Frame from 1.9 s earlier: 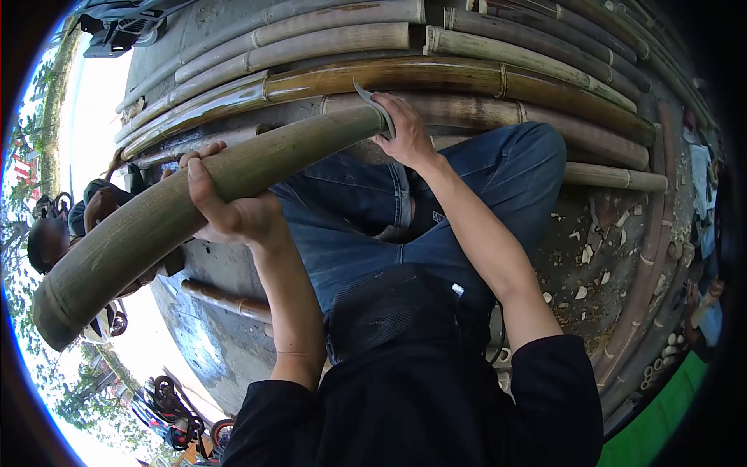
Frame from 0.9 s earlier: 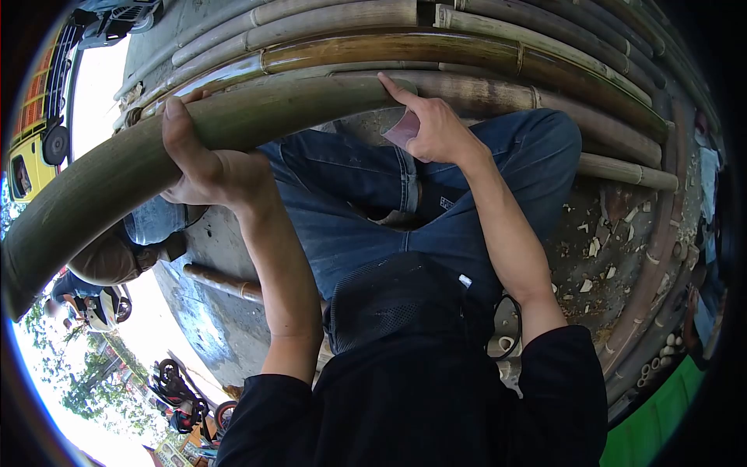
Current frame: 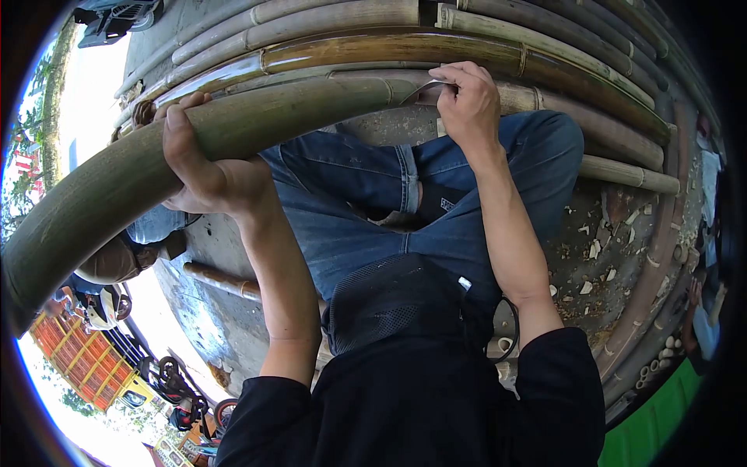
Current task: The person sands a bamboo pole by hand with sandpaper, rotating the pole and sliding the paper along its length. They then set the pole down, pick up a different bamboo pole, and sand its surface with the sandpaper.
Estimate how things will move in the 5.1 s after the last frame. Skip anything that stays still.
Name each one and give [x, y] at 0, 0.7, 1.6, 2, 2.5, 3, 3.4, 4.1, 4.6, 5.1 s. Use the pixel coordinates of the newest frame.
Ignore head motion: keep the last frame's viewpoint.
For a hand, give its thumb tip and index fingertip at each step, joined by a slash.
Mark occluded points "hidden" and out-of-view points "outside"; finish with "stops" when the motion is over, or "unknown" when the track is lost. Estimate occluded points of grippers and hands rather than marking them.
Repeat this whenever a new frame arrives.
pale green bamboo pole: [239, 124] [248, 142] [201, 135] [159, 2] outside [200, 127] [192, 118] [179, 120] [193, 149] [195, 190]
sheet of sandpaper: [427, 90] [398, 129] [411, 68] outside hidden [462, 135] [466, 82] [403, 70] [386, 77] [399, 85]
left hand: [181, 121]/[174, 107] [164, 172]/[169, 136] [157, 143]/[154, 110] [342, 83]/[301, 21] [233, 140]/[297, 56] [34, 256]/[37, 202] [127, 87]/[114, 64] [101, 130]/[104, 98] [125, 207]/[103, 152] [156, 256]/[121, 204]
right hand: [453, 82]/[439, 70] [410, 137]/[380, 83] [415, 96]/[408, 77] unknown

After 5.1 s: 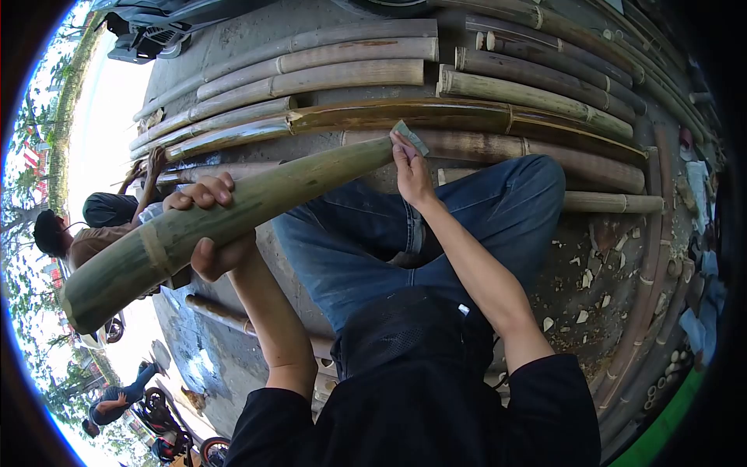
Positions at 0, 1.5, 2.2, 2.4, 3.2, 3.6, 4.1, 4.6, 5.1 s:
pale green bamboo pole: [251, 202] [264, 209] [262, 211] [265, 211] [268, 212] [266, 218] [261, 222] [179, 262] [241, 326]
sheet of sandpaper: [407, 139] [407, 140] [408, 140] [388, 142] [412, 141] [368, 149] [397, 149] [400, 154] [396, 159]
left hand: [205, 252]/[181, 200] [216, 278]/[193, 224] [220, 283]/[197, 226] [220, 285]/[196, 228] [224, 284]/[199, 225] [231, 290]/[205, 227] [273, 234]/[257, 193] [99, 336]/[92, 307] [202, 298]/[201, 306]
right hand: [394, 146]/[388, 135] [390, 149]/[388, 133] [394, 150]/[388, 138] [376, 171]/[367, 151] [399, 147]/[393, 136] [359, 183]/[353, 148] [383, 180]/[381, 150] [398, 160]/[395, 148] [393, 166]/[393, 156]

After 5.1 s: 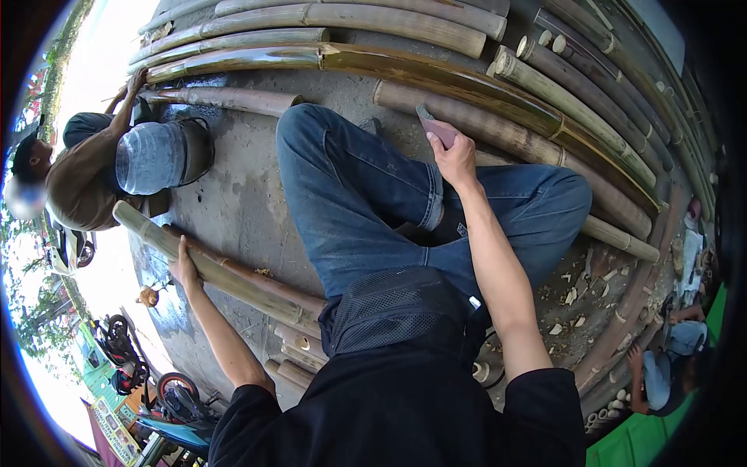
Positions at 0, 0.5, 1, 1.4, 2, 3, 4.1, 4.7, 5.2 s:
pale green bamboo pole: [222, 274] [274, 269] [309, 287] stops
sheet of sandpaper: [437, 127] [437, 131] [472, 135] [463, 133] [474, 142] [506, 134] [451, 25] [444, 63] [454, 85]
green bamboo pole with dark speckles: [578, 111] [578, 111] [578, 111] [583, 118] [575, 36] [576, 44] hidden [647, 36] outside
left hand: [181, 237]/[178, 245] [257, 253]/[239, 265] [436, 56]/[415, 29] [516, 82]/[512, 48] unknown
right hand: [431, 133]/[433, 123] [434, 137]/[437, 129] [472, 140]/[480, 134] [465, 138]/[471, 136] [471, 141]/[481, 140] [503, 132]/[499, 133] [450, 110]/[432, 41] [429, 110]/[432, 69] [440, 102]/[432, 80]

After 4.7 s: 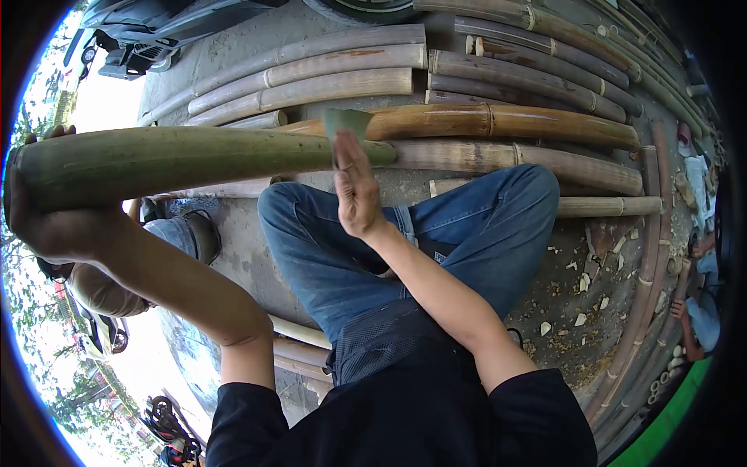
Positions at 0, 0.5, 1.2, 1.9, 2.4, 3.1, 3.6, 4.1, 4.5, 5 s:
sheet of sandpaper: [345, 127] [377, 135] [306, 120] [304, 133] [347, 129] [348, 120] [338, 117] [338, 120] [386, 136] [371, 139]
green bamboo pole with dark speckles: [222, 156] [209, 178] [212, 164] [198, 178] [199, 187] [221, 170] [241, 156] [257, 151] [251, 168] [245, 179]
left hand: [17, 198]/[32, 141] [31, 238]/[35, 184] [64, 167]/[58, 145] [62, 240]/[52, 169] [75, 244]/[66, 158] [66, 226]/[67, 128] [69, 178]/[90, 86] [66, 175]/[79, 94] [70, 210]/[72, 130] [77, 236]/[68, 162]
right hand: [344, 172]/[339, 136] [368, 156]/[360, 137] [324, 166]/[316, 133] [288, 170]/[302, 130] [339, 172]/[352, 133] [348, 166]/[349, 131] [332, 170]/[336, 131] [327, 174]/[331, 135] [371, 160]/[374, 136] [368, 156]/[363, 136]

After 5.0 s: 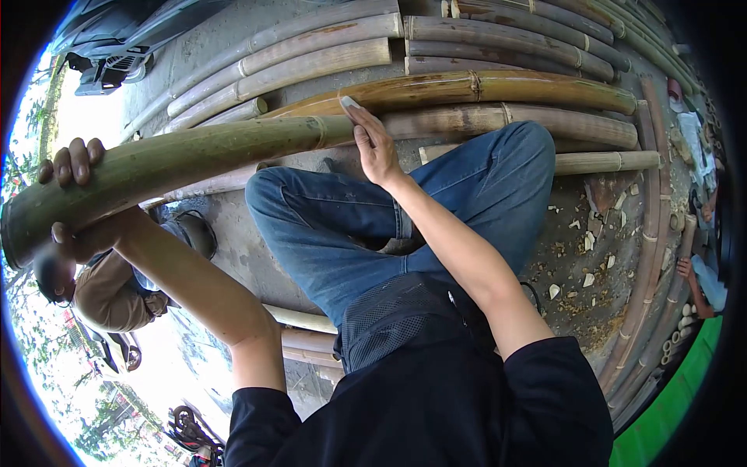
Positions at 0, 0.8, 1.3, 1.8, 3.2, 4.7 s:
sheet of sandpaper: [351, 109] [290, 136] [338, 115] [355, 111] [369, 112] [317, 117]
green bamboo pole with dark speckles: [210, 152] [213, 212] [212, 193] [223, 193] [229, 178] [212, 191]
left hand: [60, 248]/[46, 175] [102, 303]/[94, 294] [133, 216]/[120, 193] [163, 261]/[113, 213] [155, 253]/[108, 197] [155, 264]/[114, 211]
right hand: [351, 127]/[343, 108] [302, 183]/[299, 145] [336, 160]/[339, 125] [362, 153]/[353, 117] [365, 147]/[363, 115] [336, 158]/[327, 129]

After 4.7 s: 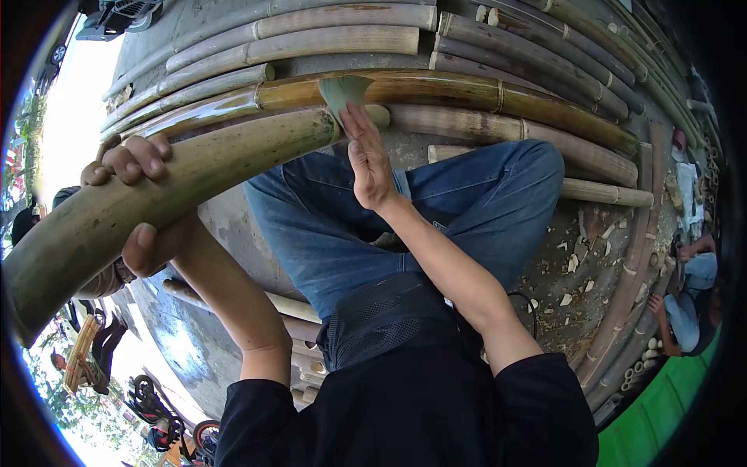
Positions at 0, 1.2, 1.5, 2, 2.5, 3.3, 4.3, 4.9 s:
sheet of sandpaper: [343, 95] [380, 99] [341, 94] [358, 97] [369, 103] [367, 110] [358, 102] [366, 105]
green bamboo pole with dark speckles: [222, 159] [238, 161] [234, 159] [254, 155] [244, 156] [191, 110] [184, 148] [182, 112]
left hand: [139, 244]/[94, 171] [155, 243]/[106, 160] [147, 241]/[104, 160] [173, 255]/[113, 154] [155, 256]/[117, 163] outside unknown
right hand: [357, 142]/[350, 109] [373, 150]/[390, 93] [342, 156]/[361, 92] [354, 149]/[378, 95] [358, 143]/[373, 100] [347, 126]/[369, 101] [342, 133]/[365, 104] [345, 127]/[369, 101]

